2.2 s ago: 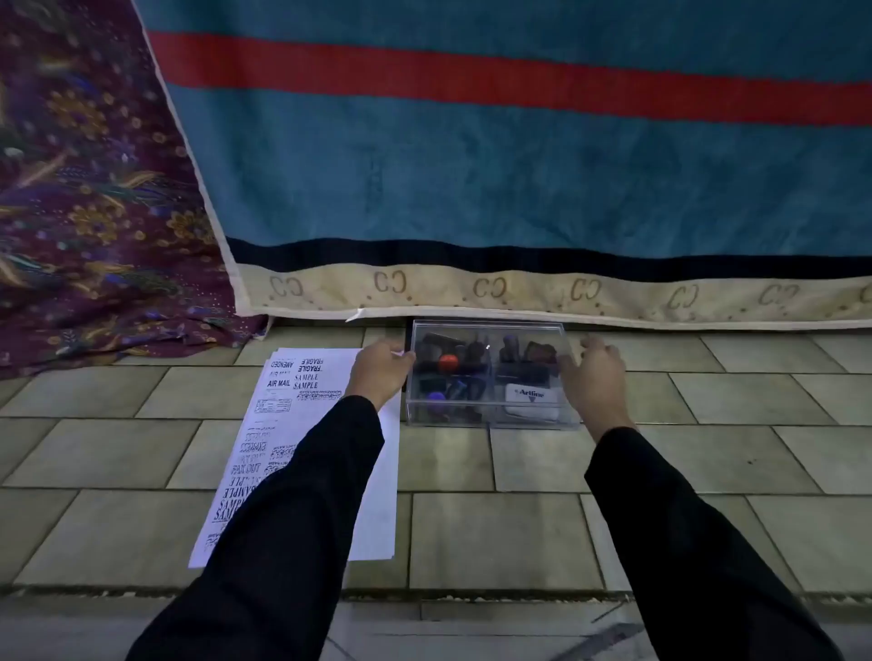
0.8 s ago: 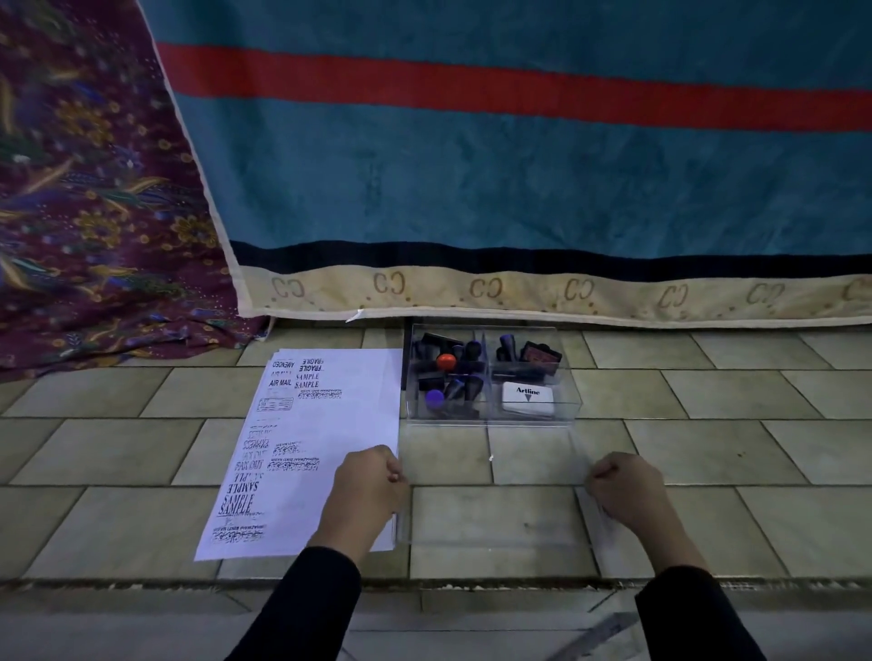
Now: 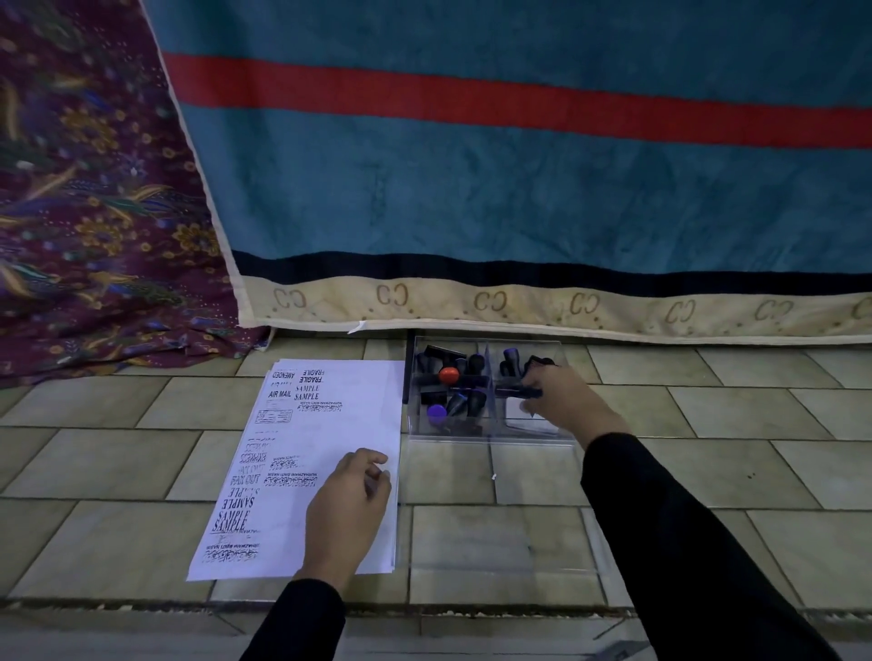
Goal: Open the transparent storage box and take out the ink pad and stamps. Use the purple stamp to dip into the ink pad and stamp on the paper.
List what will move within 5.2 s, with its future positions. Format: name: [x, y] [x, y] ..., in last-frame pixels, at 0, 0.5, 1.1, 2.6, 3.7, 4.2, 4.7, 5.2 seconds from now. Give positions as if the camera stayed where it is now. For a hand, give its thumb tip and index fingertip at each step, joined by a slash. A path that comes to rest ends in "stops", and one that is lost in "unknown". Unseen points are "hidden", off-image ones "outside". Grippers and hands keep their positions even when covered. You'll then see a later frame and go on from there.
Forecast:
ink pad with white lid: [525, 405] [523, 408] [479, 408] [438, 468] [433, 480] stops
purple-topped stamp: [436, 413] [436, 413] [436, 413] [436, 413] [451, 388] [448, 462] [435, 483] [337, 503]
left hand: [384, 475]/[386, 465] [386, 476]/[390, 468] [387, 465]/[391, 459] [431, 500]/[408, 438] [409, 456]/[404, 435] [382, 447]/[391, 432] [261, 437]/[274, 420] [246, 473]/[255, 450]
right hand: [523, 403]/[524, 386] [528, 429]/[523, 398] [479, 430]/[474, 399] [449, 425]/[447, 419] [438, 390]/[451, 390] [441, 474]/[435, 449] [427, 495]/[418, 474] [329, 511]/[330, 484]

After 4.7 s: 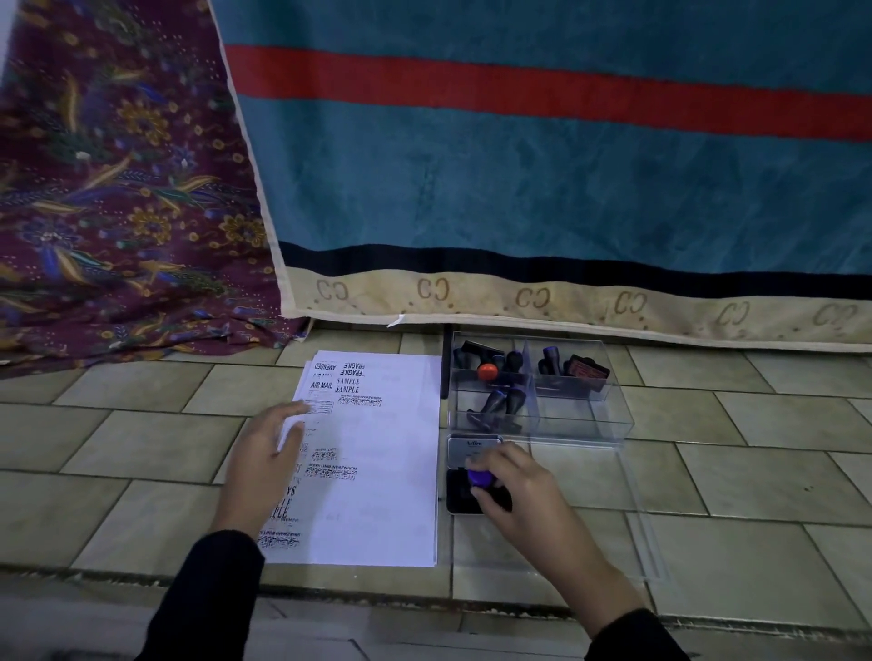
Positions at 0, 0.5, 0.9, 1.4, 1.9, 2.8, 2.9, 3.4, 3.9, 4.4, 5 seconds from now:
purple-topped stamp: [480, 480] [384, 495] [309, 530] [355, 483] [481, 466] [475, 476] [469, 469] [313, 508] [309, 513] [318, 513] [577, 392]
left hand: [305, 426]/[319, 410] [290, 461]/[296, 438] stops
right hand: [472, 491]/[464, 470] [379, 503]/[379, 476] [302, 533]/[303, 510] [347, 488]/[353, 464] [471, 475]/[467, 453] [462, 486]/[460, 464] [454, 474]/[457, 454] [298, 509]/[307, 484] [301, 514]/[308, 498] [308, 514]/[313, 491] [578, 398]/[579, 387]

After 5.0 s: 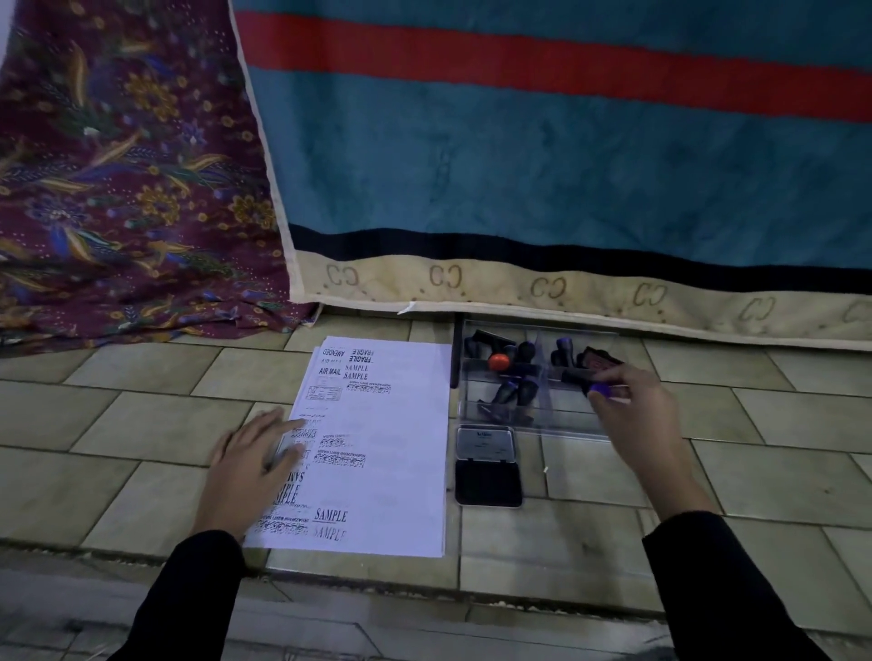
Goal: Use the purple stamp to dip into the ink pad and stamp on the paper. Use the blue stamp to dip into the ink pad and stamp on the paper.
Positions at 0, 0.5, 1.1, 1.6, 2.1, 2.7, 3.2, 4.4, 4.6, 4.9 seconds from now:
purple-topped stamp: [593, 386] [566, 396] hidden hidden [563, 407] stops
blue-topped stamp: [505, 393] [505, 393] [505, 393] [497, 382] [498, 428] [494, 471] [468, 459] [371, 449] [448, 438] [493, 462]
left hand: [299, 447]/[304, 423] [299, 447]/[304, 424] [299, 447]/[304, 423] [299, 446]/[305, 424] [292, 422]/[286, 397] [486, 504]/[475, 449] [394, 456]/[401, 418] [293, 446]/[308, 427] [293, 446]/[308, 426] [288, 440]/[300, 421]
right hand: [593, 391]/[594, 380] [565, 415]/[567, 404] [506, 377]/[509, 368] [492, 393]/[492, 373] [497, 434]/[490, 413] [487, 486]/[478, 461] [460, 468]/[453, 441] [374, 449]/[372, 431] [448, 440]/[442, 420] [489, 473]/[482, 451]

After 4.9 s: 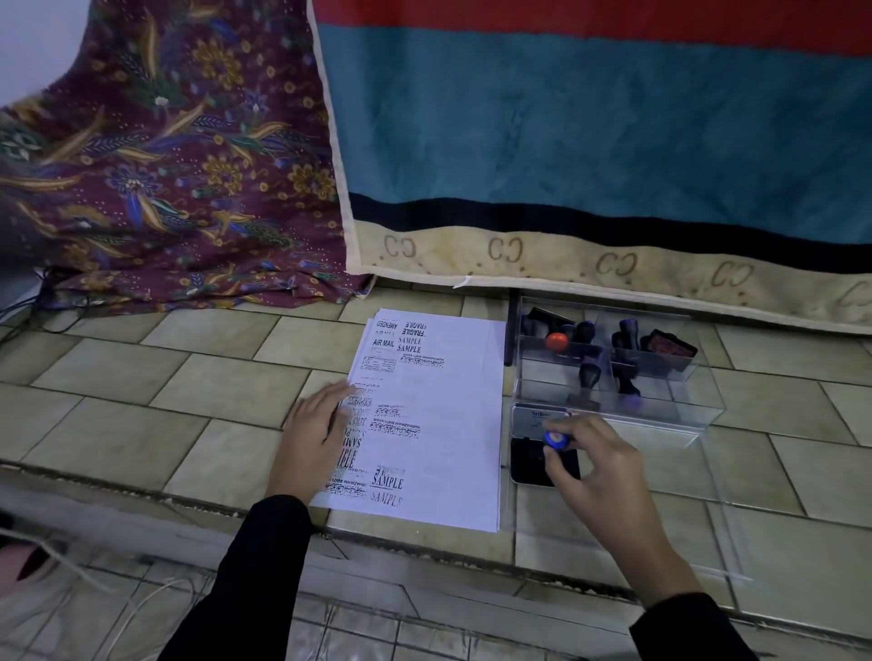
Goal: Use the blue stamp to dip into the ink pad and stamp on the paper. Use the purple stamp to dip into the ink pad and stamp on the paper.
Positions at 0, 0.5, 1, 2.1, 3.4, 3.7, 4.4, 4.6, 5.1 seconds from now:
blue-topped stamp: [556, 443] [555, 445] [408, 436] [386, 445] [657, 375] [656, 378] [653, 384] stops
purple-topped stamp: [589, 373] [589, 373] [589, 373] [589, 373] [589, 373] [588, 373] [584, 344] [568, 399] [557, 450]
right hand: [549, 454]/[543, 431] [543, 461]/[540, 432] [399, 434]/[404, 416] [385, 441]/[384, 435] [658, 380]/[655, 376] [582, 359]/[591, 360] [577, 352]/[582, 326] [561, 407]/[562, 378] [547, 466]/[539, 433]

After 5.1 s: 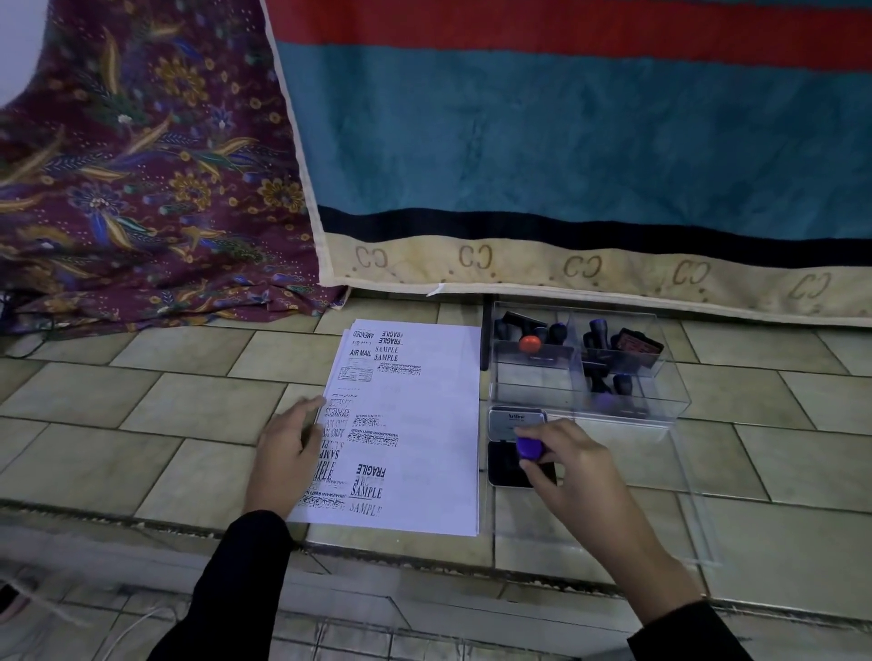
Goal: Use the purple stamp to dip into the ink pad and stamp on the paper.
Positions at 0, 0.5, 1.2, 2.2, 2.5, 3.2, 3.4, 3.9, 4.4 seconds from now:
purple-topped stamp: [530, 451] [491, 440] [367, 442] [529, 450] [531, 452] [373, 426] [371, 429] [369, 430] [581, 327]
right hand: [522, 467]/[513, 435] [479, 450]/[479, 424] [357, 443]/[359, 423] [518, 463]/[515, 439] [515, 464]/[514, 440] [362, 423]/[367, 405] [361, 429]/[366, 412] [365, 427]/[367, 415] [576, 330]/[584, 313]

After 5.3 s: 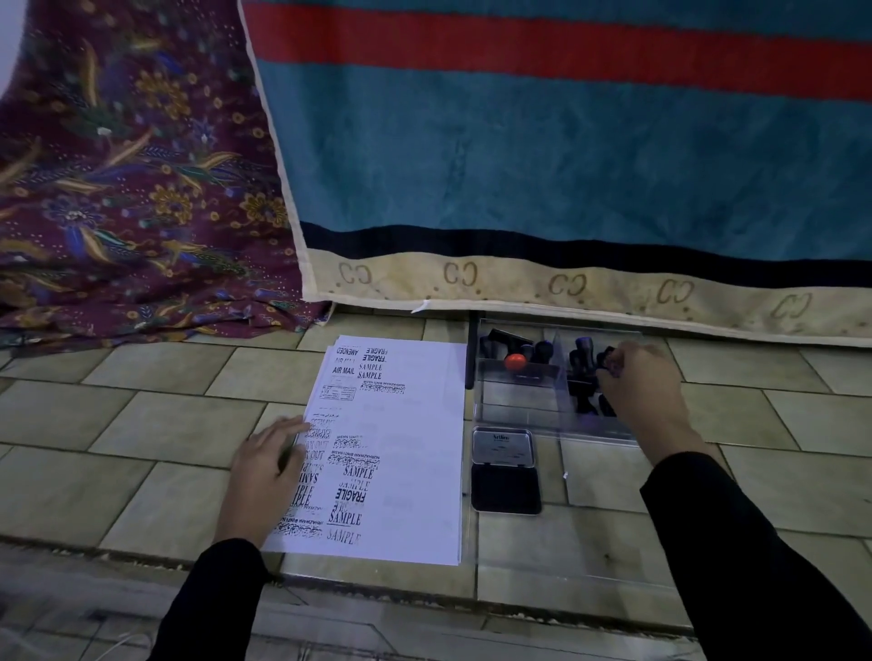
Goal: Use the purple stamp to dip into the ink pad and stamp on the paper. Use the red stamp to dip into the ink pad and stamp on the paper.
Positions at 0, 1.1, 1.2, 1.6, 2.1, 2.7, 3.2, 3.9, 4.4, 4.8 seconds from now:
purple-topped stamp: [612, 368] hidden hidden [612, 394] stops
red-topped stamp: [515, 361] [531, 333] [536, 341] [520, 440] [513, 463] [511, 466] [427, 418] [360, 412] [422, 369] [511, 454]
right hand: [604, 373]/[617, 367] [524, 332]/[536, 317] [531, 344]/[543, 323] [512, 455]/[505, 430] [497, 478]/[499, 449] [494, 479]/[497, 457] [419, 427]/[423, 401] [351, 413]/[357, 394] [417, 370]/[422, 349] [496, 465]/[498, 436]

